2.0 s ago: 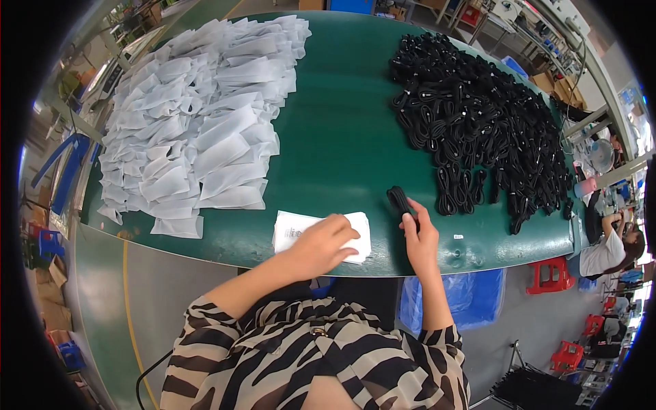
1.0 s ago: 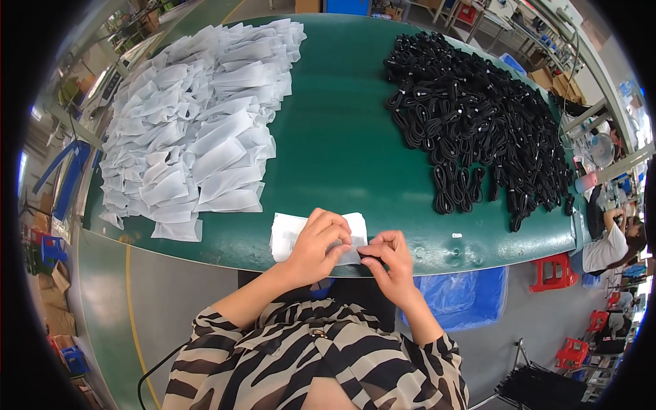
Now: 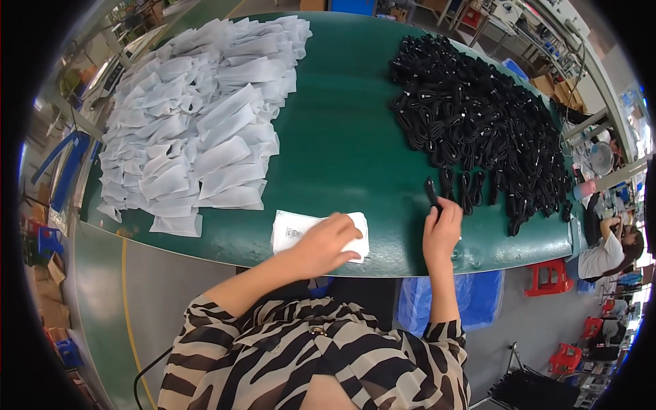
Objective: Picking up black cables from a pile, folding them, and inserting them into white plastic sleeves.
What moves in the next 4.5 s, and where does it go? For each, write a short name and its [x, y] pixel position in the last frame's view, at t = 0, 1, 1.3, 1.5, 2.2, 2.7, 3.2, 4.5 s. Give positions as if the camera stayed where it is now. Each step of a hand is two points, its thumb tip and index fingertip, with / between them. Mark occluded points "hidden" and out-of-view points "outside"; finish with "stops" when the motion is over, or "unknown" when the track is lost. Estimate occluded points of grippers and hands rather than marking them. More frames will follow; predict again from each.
coiled black cable: [434, 197] [373, 263] [356, 233] hidden hidden hidden hidden hidden
coiled black cable: hidden hidden hidden hidden hidden hidden [425, 172] [369, 262]
coiled black cable: hidden hidden hidden hidden hidden hidden [412, 171] [416, 204]
white plastic sleeve: [316, 235] [337, 233] [343, 233] [340, 226] [227, 116] [217, 119] stops
left hand: [354, 247]/[354, 236] [356, 258]/[356, 255] [346, 235]/[342, 236] [340, 220]/[338, 216] [247, 171]/[242, 139] [253, 187]/[245, 142] [328, 273]/[348, 230] [350, 256]/[353, 252]
right hand: [434, 211]/[440, 200] [374, 250]/[371, 248] [358, 251]/[366, 227] [340, 237]/[344, 230] [258, 105]/[255, 96] [385, 120]/[399, 104] [414, 180]/[423, 160] [372, 268]/[370, 256]

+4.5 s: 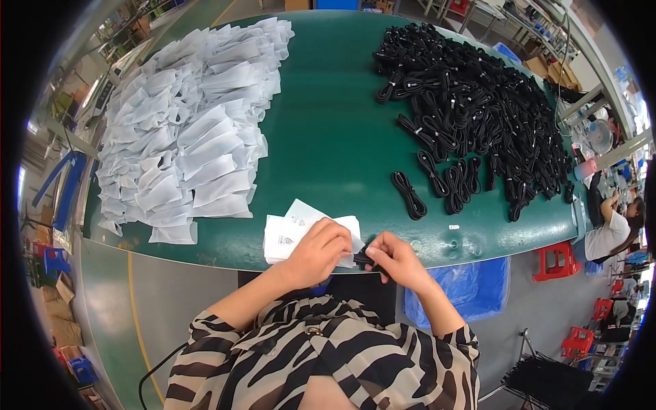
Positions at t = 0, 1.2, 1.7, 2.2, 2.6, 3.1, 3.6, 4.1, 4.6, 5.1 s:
coiled black cable: [409, 195] [396, 208] [373, 257] [356, 249] hidden hidden hidden hidden hidden hidden
coiled black cable: [432, 173] [432, 173] [432, 173] [432, 173] [432, 173] [431, 167] [386, 225] [372, 260] [362, 253] hidden
white plastic sleeve: [320, 230] [290, 178] [290, 178] [290, 178] [300, 184] [315, 157] stops
white plastic sleeve: hidden [307, 239] [314, 241] [331, 247] [274, 171] [291, 179] [297, 183] stops
white plastic sleeve: hidden hidden hidden hidden [315, 241] [315, 241] [310, 240] [318, 242] [324, 239] [291, 155]
left hand: [344, 252]/[346, 248] [344, 242]/[344, 234] [344, 251]/[342, 246] [338, 246]/[333, 241] [273, 162]/[274, 163] [342, 191]/[340, 181] [346, 252]/[343, 248] [345, 257]/[347, 253] [340, 246]/[337, 240] [298, 152]/[297, 146]
right hand: [368, 264]/[365, 251] [407, 223]/[407, 207] [396, 268]/[388, 253] [359, 254]/[357, 239] [321, 186]/[316, 176] [431, 181]/[437, 164] [388, 233]/[392, 209] [369, 265]/[368, 251] [358, 262]/[360, 237] [452, 207]/[461, 199]

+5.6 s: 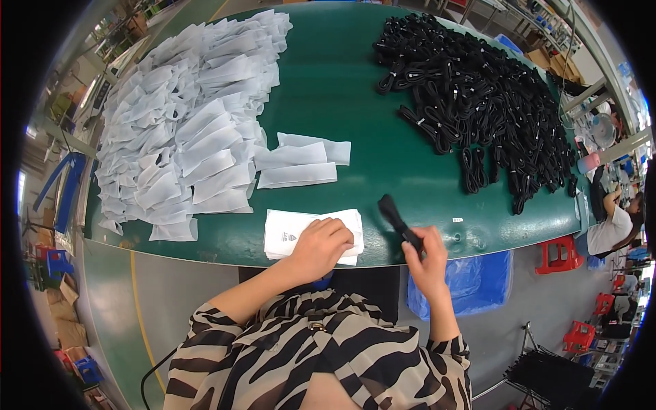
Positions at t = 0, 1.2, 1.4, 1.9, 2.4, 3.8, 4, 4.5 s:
coiled black cable: [400, 223] [374, 257] [359, 247] hidden hidden hidden hidden hidden
coiled black cable: [420, 125] [420, 125] [420, 125] [418, 121] [402, 160] hidden hidden hidden
white plastic sleeve: [320, 148] [320, 148] [320, 148] [320, 148] [320, 148] [320, 148] [320, 148] [303, 144]
white plastic sleeve: [297, 175] [297, 175] [297, 175] [297, 175] [297, 175] [297, 175] [297, 175] [303, 191]
white plastic sleeve: [291, 156] [291, 156] [291, 156] [291, 156] [291, 156] [291, 156] [291, 156] [292, 177]
white plastic sleeve: [311, 233] [318, 225] [341, 246] [293, 141] [290, 148] [290, 148] [290, 148] [293, 161]
white plastic sleeve: hidden hidden hidden [313, 235] [312, 233] [339, 225] [317, 206] [302, 155]
left hand: [347, 246]/[347, 241] [344, 249]/[343, 247] [341, 241]/[336, 237] [291, 133]/[293, 129] [348, 250]/[348, 237] [344, 220]/[340, 219] [320, 229]/[319, 201] [296, 195]/[305, 146]
right hand: [408, 242]/[413, 233] [376, 265]/[377, 251] [360, 257]/[363, 246] [422, 134]/[430, 121] [410, 173]/[414, 162] [346, 239]/[352, 229] [337, 195]/[340, 190] [327, 161]/[322, 154]

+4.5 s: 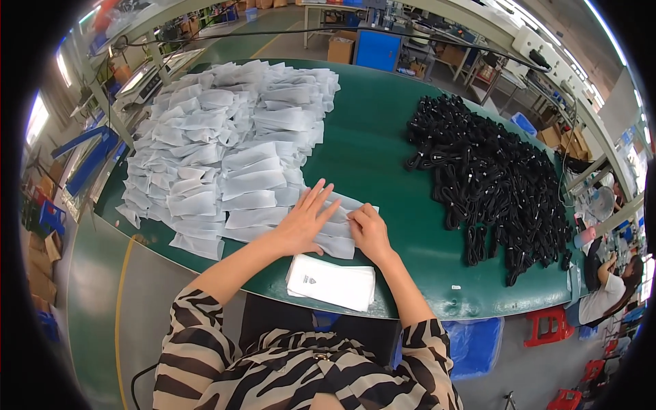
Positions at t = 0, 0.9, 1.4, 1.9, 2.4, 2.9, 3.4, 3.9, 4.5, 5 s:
white plastic sleeve: [348, 206] [347, 189] hidden hidden hidden hidden hidden hidden hidden hidden
white plastic sleeve: [328, 244] [337, 206] hidden hidden hidden hidden hidden hidden hidden hidden
white plastic sleeve: [328, 230] [345, 197] hidden hidden hidden hidden hidden hidden hidden hidden
white plastic sleeve: [330, 216] [347, 193] hidden hidden hidden hidden hidden hidden hidden hidden
white plastic sleeve: [333, 212] [343, 197] hidden hidden hidden hidden hidden hidden hidden hidden
pile of black cables: [492, 176] [492, 176] [492, 176] [492, 176] [492, 176] [492, 176] [492, 176] [491, 185] [492, 191] [485, 189]
left hand: [320, 246]/[338, 205] [320, 203]/[327, 178] [252, 160]/[261, 124] [210, 315]/[215, 317] [224, 270]/[227, 273] [228, 266]/[231, 272] [223, 315]/[226, 320] [327, 338]/[333, 314] [422, 334]/[442, 324] [391, 330]/[416, 332]
right hand: [352, 222]/[350, 215] [372, 210]/[367, 208] [471, 299]/[467, 296] [356, 351]/[354, 353] [365, 370]/[361, 368] [409, 375]/[406, 376] [519, 292]/[527, 288] [488, 227]/[497, 225] [558, 250]/[564, 253] [551, 232]/[557, 233]

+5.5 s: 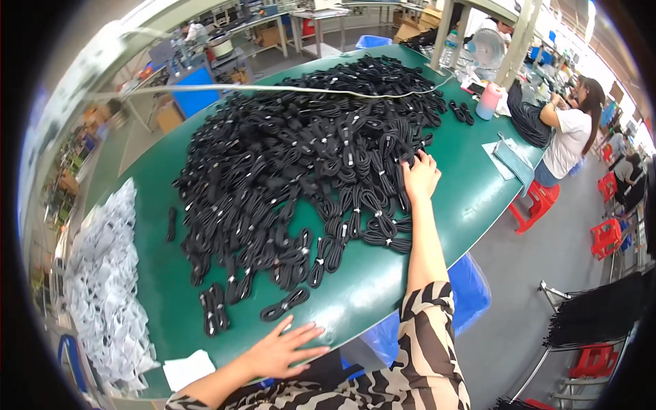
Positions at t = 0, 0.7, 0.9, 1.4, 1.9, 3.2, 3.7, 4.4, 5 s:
coiled black cable: [285, 304] [285, 304] [285, 304] [261, 303] [261, 333] hidden hidden hidden hidden
coiled black cable: [208, 313] [208, 313] [208, 313] [208, 313] [208, 313] [215, 306] [219, 309] [231, 364] [220, 365]
white plastic sleeve: [190, 370] [190, 370] [190, 370] [190, 374] [199, 369] [151, 321] [172, 331] stops
pile of black cables: [308, 169] [288, 172] [279, 182] [227, 219] stops
left hand: [309, 367]/[327, 350] [209, 392]/[177, 356] [215, 385]/[184, 353] [215, 379]/[193, 364] [223, 366]/[218, 365] [148, 318]/[150, 314] [226, 373]/[218, 368] [221, 369]/[217, 368] [207, 369]/[199, 367]
right hand: [402, 162]/[413, 154] [369, 187]/[389, 170] [360, 194]/[380, 171] [255, 326]/[237, 316] [239, 353]/[227, 340] [226, 305]/[206, 295] [221, 309]/[214, 298] [247, 365]/[224, 357] [224, 372]/[208, 356]

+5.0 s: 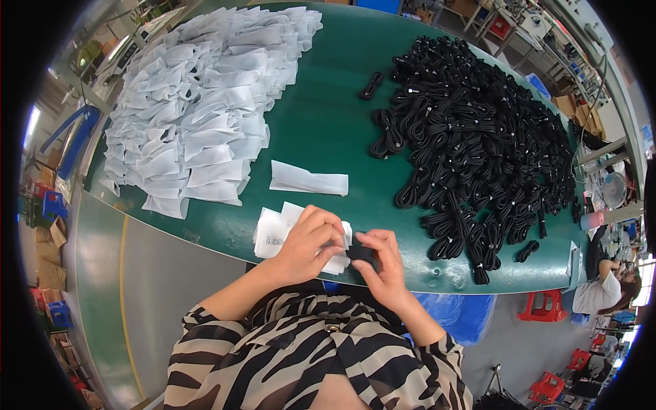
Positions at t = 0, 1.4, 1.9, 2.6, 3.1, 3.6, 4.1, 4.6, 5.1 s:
coiled black cable: [411, 190] [375, 255] [366, 273] [340, 249] [344, 236] hidden hidden hidden hidden
coiled black cable: hidden [403, 204] [403, 204] [403, 204] [403, 204] [403, 204] [401, 198] [383, 225] [371, 258]
white plastic sleeve: [318, 238] [304, 162] [304, 162] [304, 162] [304, 162] [304, 162] [322, 170] [318, 155] [318, 155]
white plastic sleeve: hidden [302, 241] [308, 240] [312, 250] [324, 234] [339, 223] [310, 150] [315, 135] [315, 135]
left hand: [337, 248]/[336, 243] [332, 251]/[331, 249] [337, 257]/[338, 255] [321, 234]/[320, 232] [341, 233]/[335, 230] [350, 234]/[350, 217] [298, 185]/[329, 167] [334, 268]/[336, 261] [336, 254]/[336, 251]
right hand: [355, 262]/[357, 237] [396, 270]/[395, 259] [383, 277]/[377, 266] [354, 266]/[346, 264] [343, 241]/[349, 226] [357, 216]/[359, 216] [401, 209]/[410, 198] [387, 235]/[389, 216] [376, 268]/[378, 247]

